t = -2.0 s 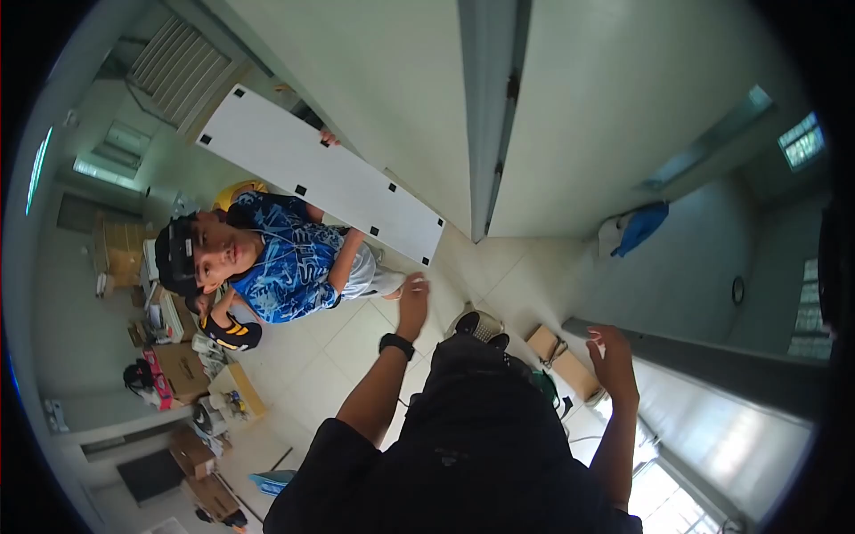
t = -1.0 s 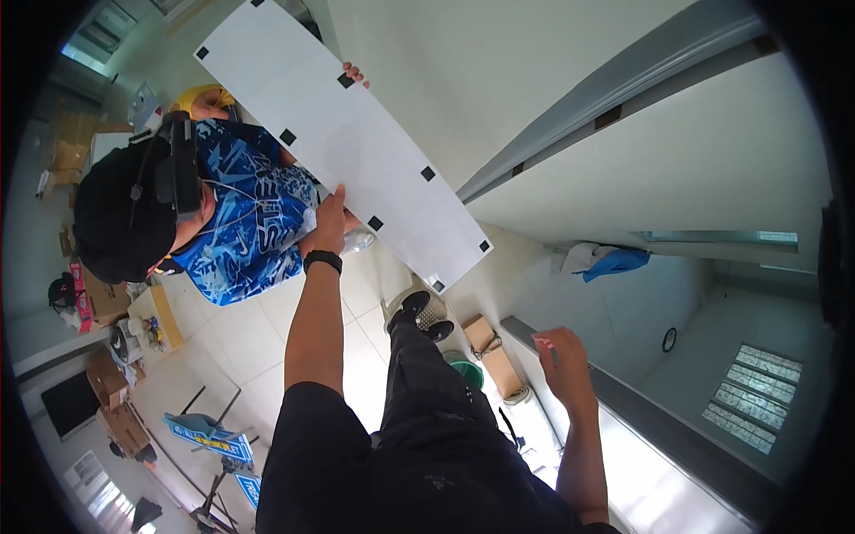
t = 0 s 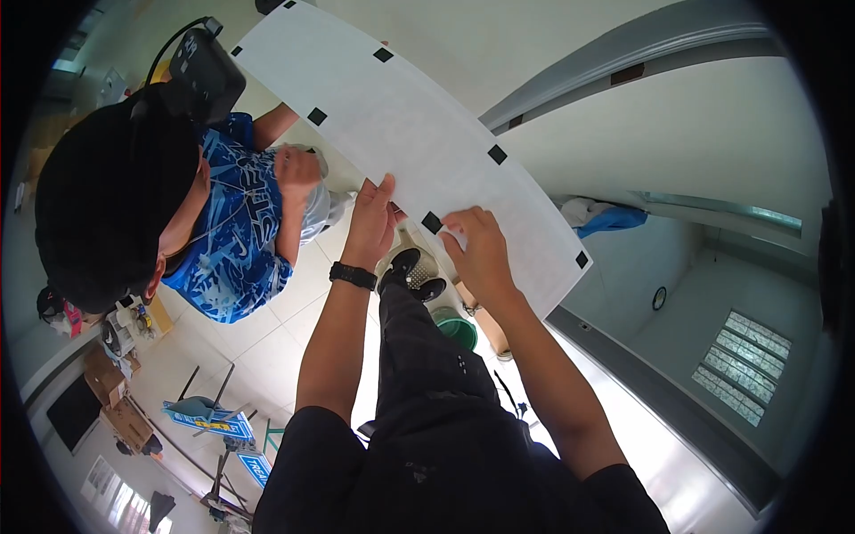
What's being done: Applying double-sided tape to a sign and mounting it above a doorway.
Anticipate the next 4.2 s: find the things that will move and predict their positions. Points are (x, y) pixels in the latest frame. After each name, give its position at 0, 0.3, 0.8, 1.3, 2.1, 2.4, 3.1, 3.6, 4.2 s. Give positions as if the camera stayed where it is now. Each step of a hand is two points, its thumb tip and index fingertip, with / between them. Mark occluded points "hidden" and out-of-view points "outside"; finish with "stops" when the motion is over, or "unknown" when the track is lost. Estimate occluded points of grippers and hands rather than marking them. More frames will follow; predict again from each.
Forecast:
long white sign with black tape squares: (412, 140) (424, 160) (438, 202) (434, 218) (424, 217) (422, 215) (417, 219) (415, 218) (412, 214)
left hand: (390, 176)/(397, 163) (411, 198)/(415, 186) (423, 236)/(430, 223) (419, 251)/(428, 238) (410, 251)/(420, 237) (410, 250)/(419, 238) (401, 251)/(411, 240) (398, 249)/(409, 237) (396, 248)/(405, 234)
right hand: (446, 236)/(449, 226) (453, 243)/(457, 234) (461, 274)/(466, 267) (457, 286)/(460, 282) (449, 283)/(452, 280) (448, 282)/(451, 277) (444, 292)/(443, 287) (438, 289)/(441, 283) (435, 286)/(437, 280)

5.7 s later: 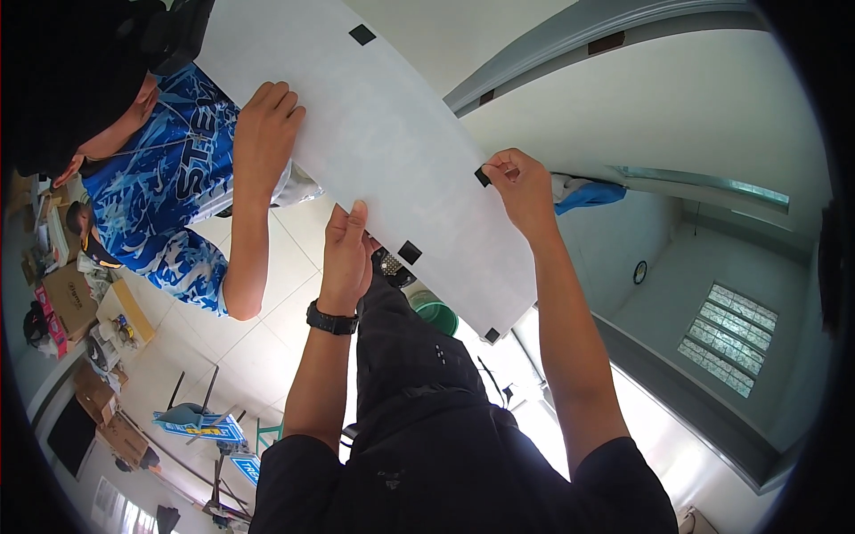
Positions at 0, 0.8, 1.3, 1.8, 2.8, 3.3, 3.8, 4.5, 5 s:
long white sign with black tape squares: (385, 150) (387, 146) (388, 144) (391, 145) (379, 139) (380, 144) (380, 156) (386, 172) (391, 171)
small black tape backing scraps: hidden hidden hidden (586, 233) (589, 294) (590, 293) (584, 287) (609, 328) (560, 344)
right hand: (487, 169)/(491, 168) (497, 167)/(497, 164) (506, 188)/(510, 183) (586, 223)/(583, 219) (578, 286)/(583, 281) (580, 285)/(583, 282) (574, 283)/(577, 279) (613, 325)/(615, 325) (550, 335)/(552, 329)

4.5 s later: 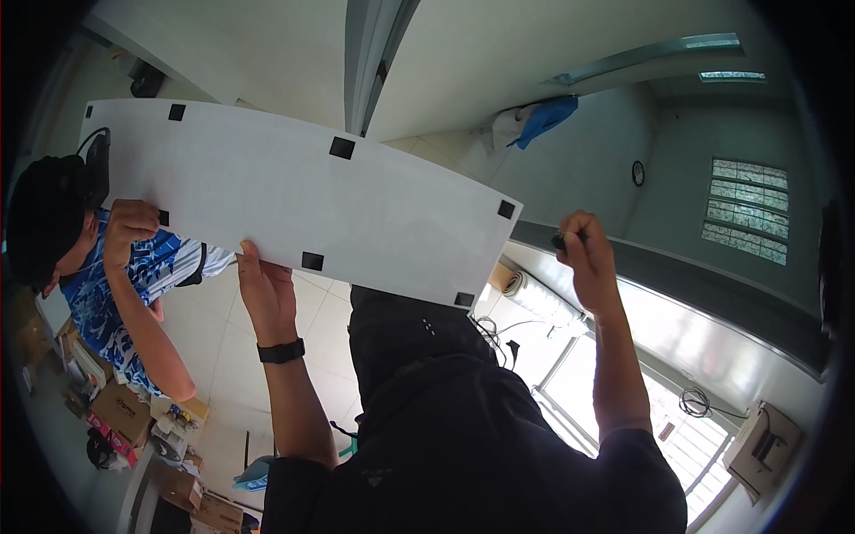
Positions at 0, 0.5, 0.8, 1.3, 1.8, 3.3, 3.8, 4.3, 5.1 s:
long white sign with black tape squares: (246, 187) (249, 184) (248, 180) (250, 180) (250, 184) (230, 179) (220, 188) (228, 192) (273, 210)
small black tape backing scraps: (562, 240) (516, 279) (517, 282) hidden hidden (539, 295) (565, 300) (533, 267) (429, 216)
left hand: (242, 244)/(253, 224) (248, 237)/(258, 218) (245, 235)/(255, 216) (246, 235)/(257, 216) (249, 239)/(260, 221) (220, 245)/(233, 229) (220, 248)/(229, 232) (217, 253)/(231, 236) (271, 275)/(277, 253)
right hand: (566, 235)/(568, 234) (498, 274)/(497, 265) (503, 276)/(500, 271) (474, 284)/(478, 276) (473, 286)/(476, 279) (560, 283)/(554, 289) (551, 296)/(564, 296) (546, 261)/(555, 253) (431, 218)/(441, 201)

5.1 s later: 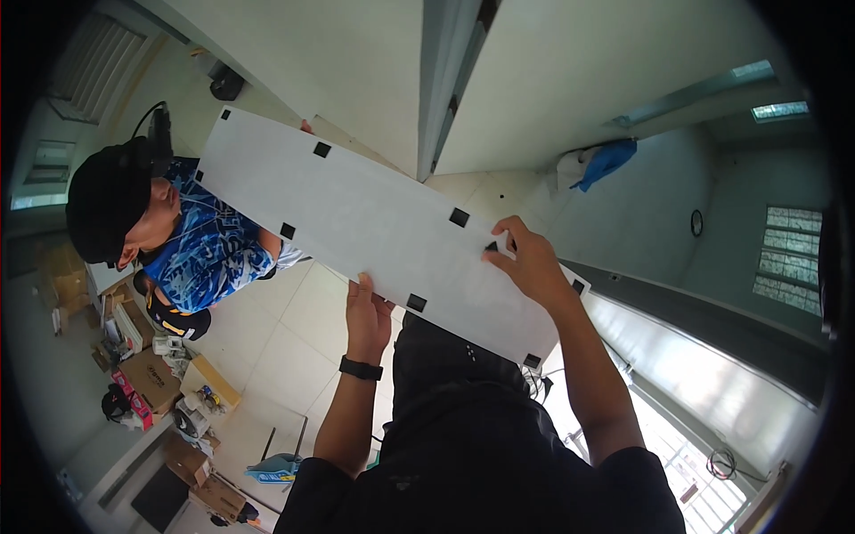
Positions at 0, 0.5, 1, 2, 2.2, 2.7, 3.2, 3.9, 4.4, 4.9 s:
long white sign with black tape squares: (371, 224) (375, 222) (384, 226) (395, 225) (399, 225) (400, 225) (398, 223) (390, 224) stops
small black tape backing scraps: (493, 246) (508, 239) (459, 181) (359, 141) (357, 140) (358, 139) (356, 141) (347, 135) (351, 139) (358, 140)
left hand: (363, 274)/(370, 258) (371, 274)/(379, 257) (383, 275)/(390, 258) (393, 272)/(399, 256) (397, 272)/(403, 258) (400, 273)/(406, 260) (400, 279)/(407, 265) (390, 277)/(398, 263) stops
right hand: (495, 248)/(503, 236) (499, 237)/(505, 230) (446, 180)/(438, 187) (347, 150)/(352, 142) (345, 149)/(349, 144) (347, 148)/(353, 145) (345, 148)/(351, 145) (336, 143)/(344, 141) (344, 145)/(348, 139) (347, 147)/(352, 141)

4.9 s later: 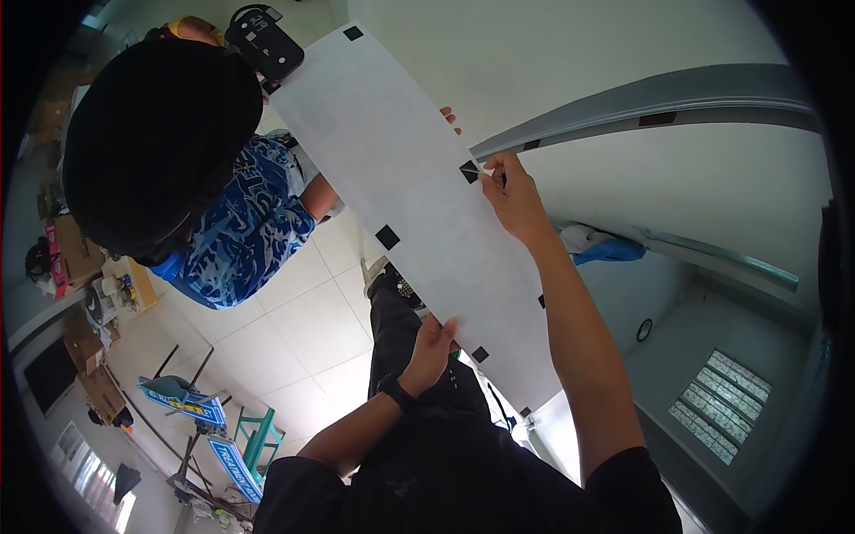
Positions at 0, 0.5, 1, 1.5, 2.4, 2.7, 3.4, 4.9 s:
small black tape backing scraps: (500, 178) (489, 173) (476, 99) (399, 33) (397, 33) (393, 36) (394, 31) (405, 43)
right hand: (484, 177)/(491, 172) (470, 174)/(480, 172) (469, 99)/(458, 95) (375, 41)/(393, 41) (381, 39)/(386, 42) (384, 42)/(388, 47) (379, 35)/(386, 40) (405, 40)/(413, 38)

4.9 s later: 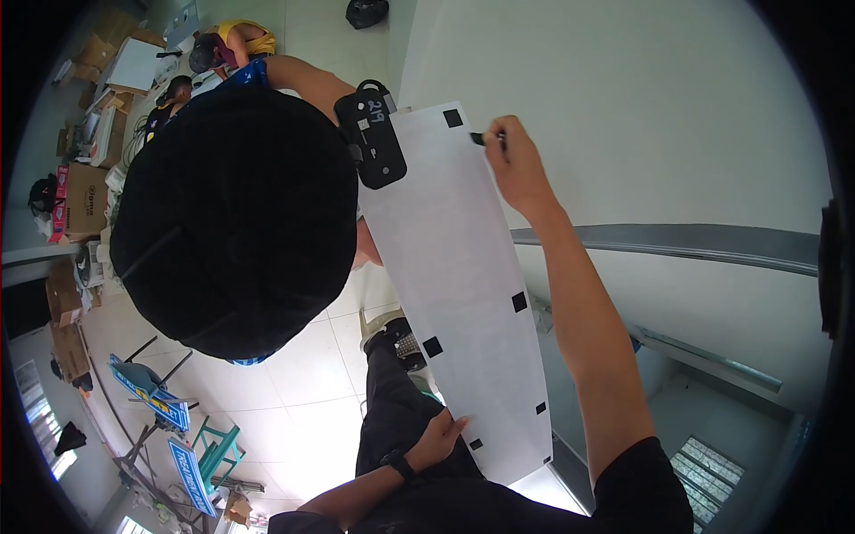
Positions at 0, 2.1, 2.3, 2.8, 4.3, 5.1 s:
long white sign with black tape squares: (486, 360) (472, 361) (473, 363) stops
left hand: (465, 419)/(470, 408) (450, 403)/(456, 394) (449, 407)/(457, 400) (448, 408)/(454, 402) (454, 411)/(460, 402) (446, 414)/(454, 405)
right hand: (488, 136)/(494, 136) (467, 362)/(467, 370) (443, 378)/(443, 373) (457, 378)/(445, 387) (462, 374)/(450, 374) (460, 359)/(448, 358)

